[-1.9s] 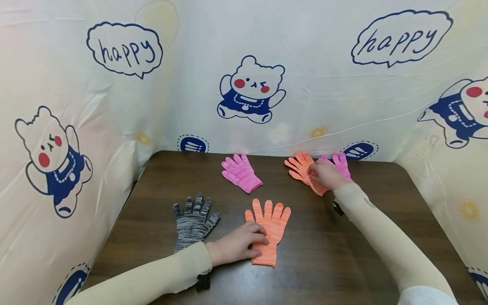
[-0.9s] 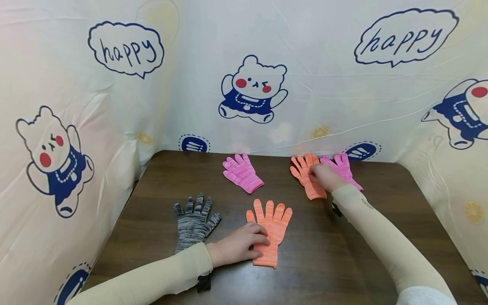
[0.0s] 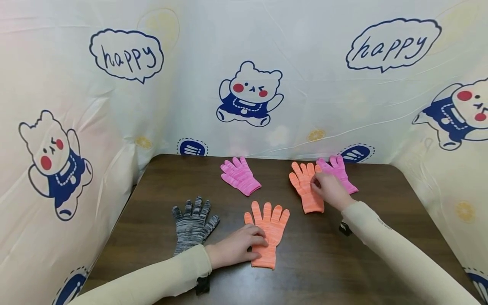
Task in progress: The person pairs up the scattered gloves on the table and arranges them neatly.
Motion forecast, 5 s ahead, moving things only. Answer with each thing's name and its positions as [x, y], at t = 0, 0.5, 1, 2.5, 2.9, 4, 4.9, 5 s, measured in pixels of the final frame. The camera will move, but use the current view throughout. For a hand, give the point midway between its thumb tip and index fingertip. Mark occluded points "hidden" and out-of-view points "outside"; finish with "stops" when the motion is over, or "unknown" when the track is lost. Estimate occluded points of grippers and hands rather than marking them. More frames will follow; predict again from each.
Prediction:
orange knit glove: [308, 187] [308, 196] [311, 211] [312, 236] stops
left hand: [258, 252] [258, 252] [258, 252] [258, 252] [258, 252] [257, 252] [276, 257] [279, 258]
right hand: [305, 186] [307, 196] [310, 210] [310, 236] [309, 236] [306, 237] [310, 215] [309, 213]

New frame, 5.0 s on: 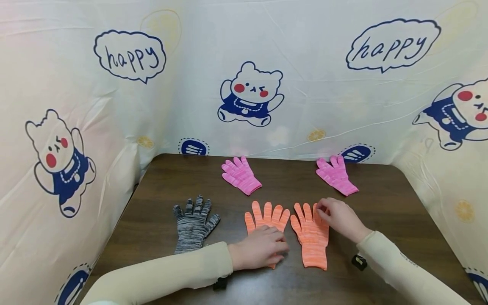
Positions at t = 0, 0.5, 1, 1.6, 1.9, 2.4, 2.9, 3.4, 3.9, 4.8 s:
left hand: [279, 257] [294, 261] [301, 267] [301, 267] [301, 267] [300, 266] [300, 266] [300, 266] [300, 266] [298, 263]
right hand: [310, 213] [307, 206] [303, 207] [302, 209] [302, 209] [301, 209] [301, 209] [302, 206] [301, 207] [305, 200]

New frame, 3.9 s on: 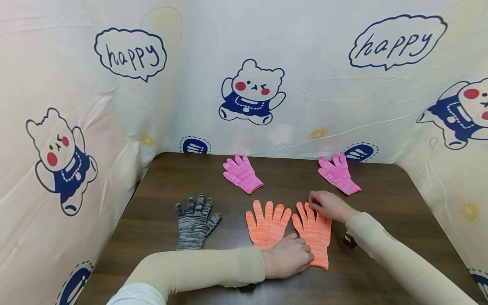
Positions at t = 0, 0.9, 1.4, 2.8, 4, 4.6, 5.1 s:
orange knit glove: [315, 234] [312, 229] [305, 227] [275, 225] [268, 233] stops
left hand: [301, 265] [299, 262] [289, 260] [259, 261] [251, 267] stops
right hand: [303, 206] [306, 199] [300, 197] [270, 194] [262, 201] [275, 206] [278, 210]

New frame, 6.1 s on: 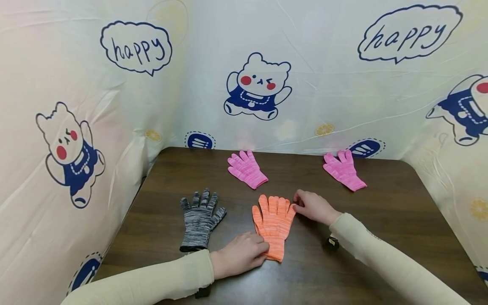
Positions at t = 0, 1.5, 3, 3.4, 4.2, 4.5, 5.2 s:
right hand: [288, 206] [287, 207] [280, 200] [281, 199] [278, 224] [273, 238] [272, 241]

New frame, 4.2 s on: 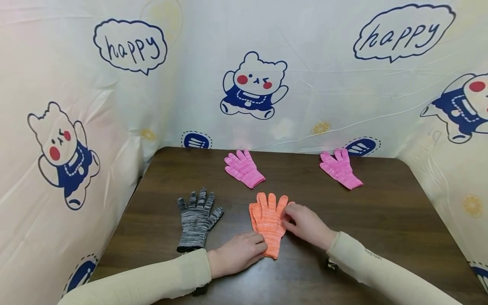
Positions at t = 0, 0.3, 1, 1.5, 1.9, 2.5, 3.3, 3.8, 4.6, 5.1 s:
left hand: [258, 257] [259, 257] [260, 248] [262, 214] [266, 200] [266, 199] [266, 194] [255, 196] stops
right hand: [275, 223] [270, 237] stops

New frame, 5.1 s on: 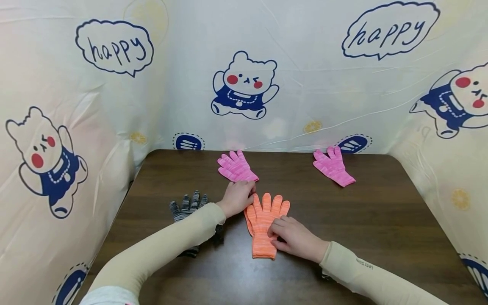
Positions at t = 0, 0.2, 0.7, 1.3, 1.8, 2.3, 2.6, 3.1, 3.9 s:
left hand: [246, 196] [248, 196] [251, 194] [250, 196] [245, 203] [240, 206] [240, 207] [241, 208] [246, 201]
right hand: [264, 241] [264, 240] [264, 240] [264, 240] [264, 240] [264, 240] [265, 240] [259, 257] [258, 257]

